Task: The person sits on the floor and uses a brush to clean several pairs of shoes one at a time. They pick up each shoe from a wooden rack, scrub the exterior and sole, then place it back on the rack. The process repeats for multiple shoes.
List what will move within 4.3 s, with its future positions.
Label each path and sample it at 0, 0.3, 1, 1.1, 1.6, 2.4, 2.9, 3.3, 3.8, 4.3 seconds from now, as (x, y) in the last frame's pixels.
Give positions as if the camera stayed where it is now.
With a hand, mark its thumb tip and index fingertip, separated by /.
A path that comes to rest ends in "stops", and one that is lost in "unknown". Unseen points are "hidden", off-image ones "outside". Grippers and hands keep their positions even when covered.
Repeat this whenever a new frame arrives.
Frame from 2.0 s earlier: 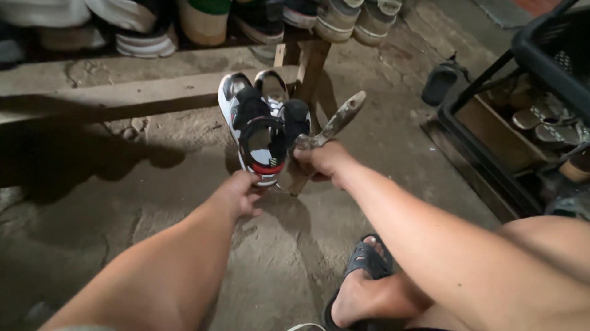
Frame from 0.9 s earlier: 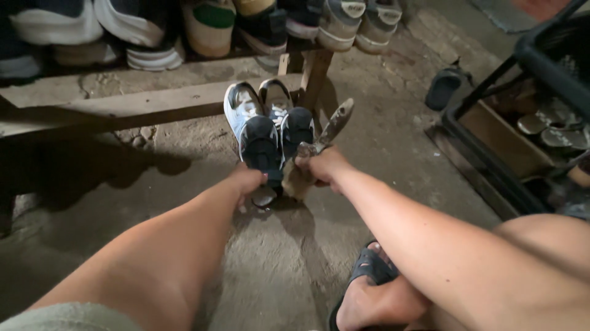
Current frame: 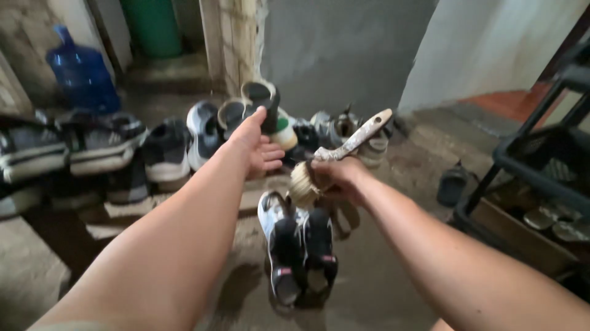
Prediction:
worn wooden-handled paintbrush: (336, 156) (346, 132) (365, 119) (366, 119) (346, 158) (300, 181) (300, 209) (283, 212) (308, 188) (323, 185)
black slide sandal with white strap: (262, 103) (268, 97) (292, 88) (294, 103) (256, 184) (242, 245) (242, 242) (244, 227) (244, 230) (213, 243)
left hand: (267, 108)/(272, 136) (254, 90)/(272, 118) (285, 103)/(292, 117) (283, 116)/(293, 133) (251, 228)/(254, 232) (240, 261)/(240, 262) (234, 247)/(214, 226) (232, 215)/(265, 223) (224, 204)/(248, 204) (248, 219)/(257, 229)
right hand: (313, 162)/(312, 167) (323, 135)/(322, 139) (342, 118)/(338, 121) (342, 120)/(338, 121) (320, 164)/(316, 160) (282, 186)/(277, 180) (291, 203)/(283, 206) (267, 208)/(259, 210) (286, 188)/(287, 189) (294, 191)/(294, 192)

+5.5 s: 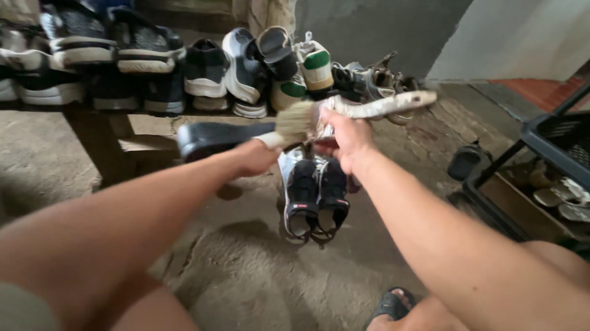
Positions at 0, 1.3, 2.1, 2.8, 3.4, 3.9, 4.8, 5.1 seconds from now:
worn wooden-handled paintbrush: (348, 111) (361, 123) (336, 105) (345, 115) (345, 112) (352, 100) (326, 127) (314, 134)
black slide sandal with white strap: (235, 140) (243, 150) (254, 166) (260, 155) (254, 145) (249, 140) (249, 149) (257, 146)
left hand: (281, 152)/(282, 150) (286, 156)/(280, 155) (250, 107)/(286, 124) (245, 101)/(287, 120) (232, 88)/(265, 93) (218, 86)/(260, 94) (229, 101)/(273, 114) (246, 98)/(284, 106)
right hand: (323, 110)/(319, 115) (335, 122)/(336, 119) (307, 105)/(309, 89) (317, 103)/(312, 106) (332, 96)/(324, 99) (340, 85)/(326, 90) (303, 126)/(299, 126) (284, 132)/(285, 125)

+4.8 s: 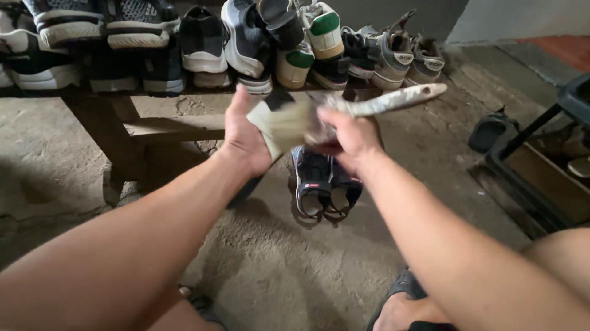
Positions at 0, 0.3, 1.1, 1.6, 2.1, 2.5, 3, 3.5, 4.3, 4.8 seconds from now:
worn wooden-handled paintbrush: (348, 109) (335, 118) (335, 124) (337, 137) (333, 146) (330, 154) (320, 177) (341, 112) (337, 131) (364, 126)
black slide sandal with white strap: (264, 138) (276, 133) (276, 141) (272, 134) (261, 148) (241, 141) (242, 130) (289, 147) (268, 182) (262, 198)
left hand: (240, 86)/(288, 98) (257, 81)/(300, 88) (251, 63)/(299, 79) (251, 70)/(292, 74) (236, 74)/(280, 76) (217, 75)/(255, 73) (207, 72)/(241, 63) (269, 92)/(306, 100) (301, 161)/(305, 158) (306, 177)/(312, 169)
right hand: (322, 109)/(317, 109) (300, 118)/(302, 110) (304, 132)/(300, 106) (311, 140)/(301, 123) (302, 149)/(302, 133) (295, 159)/(288, 151) (296, 193)/(292, 184) (306, 117)/(305, 107) (310, 140)/(311, 130) (343, 136)/(345, 136)

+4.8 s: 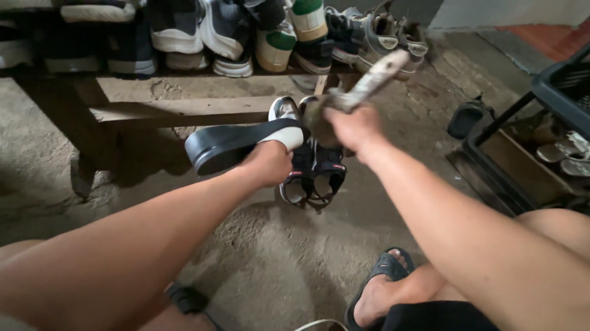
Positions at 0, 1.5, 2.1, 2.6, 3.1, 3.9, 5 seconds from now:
worn wooden-handled paintbrush: (350, 99) (319, 123) (311, 117) (327, 102) (380, 17) outside (368, 14)
black slide sandal with white strap: (247, 145) (273, 107) (281, 108) (259, 125) stops
black slide sandal with white strap: (265, 11) (265, 11) (265, 11) (265, 11) (265, 11) outside (295, 80)
left hand: (292, 152)/(298, 144) (254, 129)/(256, 130) (260, 138)/(259, 133) (265, 122)/(266, 119) (275, 3)/(277, 28) outside (272, 14)/(320, 51)
right hand: (329, 109)/(332, 110) (297, 130)/(301, 140) (293, 121)/(295, 131) (305, 106)/(304, 115) (351, 15)/(341, 34) outside outside/(333, 3)

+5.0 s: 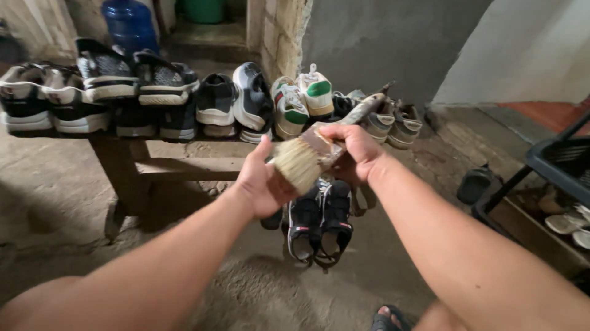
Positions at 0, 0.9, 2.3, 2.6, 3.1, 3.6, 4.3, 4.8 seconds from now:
worn wooden-handled paintbrush: (330, 138) (274, 132) (314, 140) (324, 154) (316, 172) (322, 152) (299, 204) (290, 215)
black slide sandal with white strap: (281, 179) (232, 177) (238, 181) (233, 175) (256, 169) (259, 159) (242, 143) (247, 153)
left hand: (270, 137)/(303, 157) (278, 183)/(276, 186) (279, 189)/(283, 187) (270, 163)/(279, 166) (248, 152)/(257, 152) (268, 154)/(268, 156) (230, 137)/(234, 132) (233, 143)/(235, 139)
right hand: (321, 128)/(308, 132) (247, 145)/(247, 146) (294, 139)/(291, 138) (295, 161)/(296, 156) (292, 178)/(291, 161) (296, 153)/(296, 137) (273, 204)/(273, 205) (266, 221)/(264, 215)

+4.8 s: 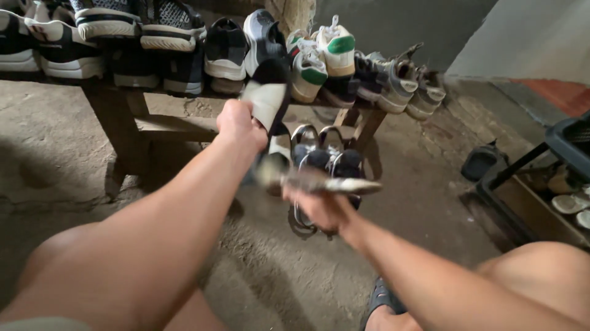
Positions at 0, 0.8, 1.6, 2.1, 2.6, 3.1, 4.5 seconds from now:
worn wooden-handled paintbrush: (313, 183) (314, 169) (329, 176) (319, 156) (321, 147) (339, 131) (499, 75)
black slide sandal with white strap: (264, 110) (271, 120) (278, 151) (262, 156) (252, 156) (260, 149) hidden
left hand: (249, 97)/(251, 92) (254, 115)/(246, 116) (256, 139)/(256, 132) (249, 151)/(251, 143) (244, 159)/(247, 151) (263, 150)/(264, 149) (412, 59)/(412, 72)
right hand: (287, 188)/(284, 180) (288, 182)/(283, 170) (313, 181)/(313, 170) (302, 159)/(301, 157) (303, 149)/(301, 156) (318, 130)/(317, 132) (474, 68)/(466, 67)

